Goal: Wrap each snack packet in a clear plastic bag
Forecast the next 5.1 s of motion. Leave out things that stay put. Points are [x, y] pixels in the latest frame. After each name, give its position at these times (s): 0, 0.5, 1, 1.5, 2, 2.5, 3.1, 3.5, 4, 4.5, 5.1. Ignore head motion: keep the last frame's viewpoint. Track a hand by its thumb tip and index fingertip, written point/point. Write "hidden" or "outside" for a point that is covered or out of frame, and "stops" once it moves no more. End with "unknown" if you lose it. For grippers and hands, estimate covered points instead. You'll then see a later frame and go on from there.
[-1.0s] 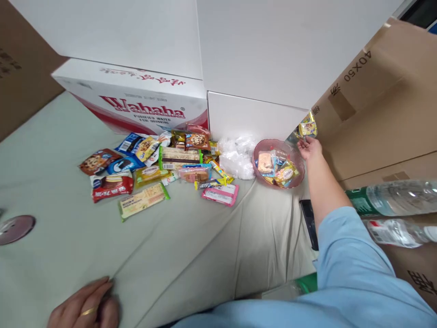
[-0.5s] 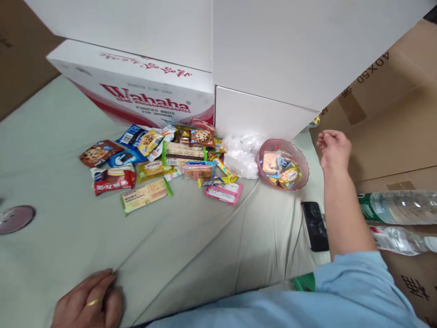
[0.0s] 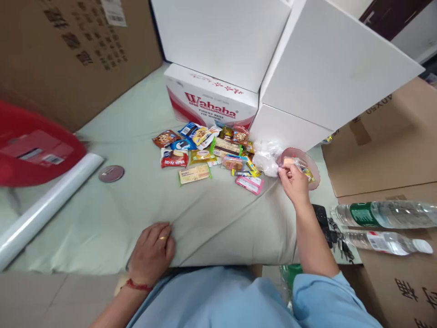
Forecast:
clear plastic bag: [272, 168] [267, 183] [219, 224] [220, 225] [209, 223] [207, 213] [202, 224] [186, 224] [224, 224] [234, 216] [205, 218]
left hand: [170, 234]/[176, 229] [171, 233]/[176, 229] [225, 224]/[224, 226] [220, 228]/[215, 228] [200, 239]/[194, 240] [181, 225]/[174, 226] [160, 209]/[165, 216] [171, 228]/[158, 198] [217, 216]/[213, 212] [208, 212]/[201, 210] [201, 228]/[202, 221]
right hand: [279, 168]/[280, 168] [271, 194]/[272, 197] [234, 232]/[231, 238] [232, 226]/[232, 221] [235, 206]/[233, 203] [231, 213]/[233, 211] [234, 231]/[235, 230] [200, 244]/[201, 248] [239, 244]/[241, 245] [266, 215]/[266, 212] [211, 216]/[217, 212]

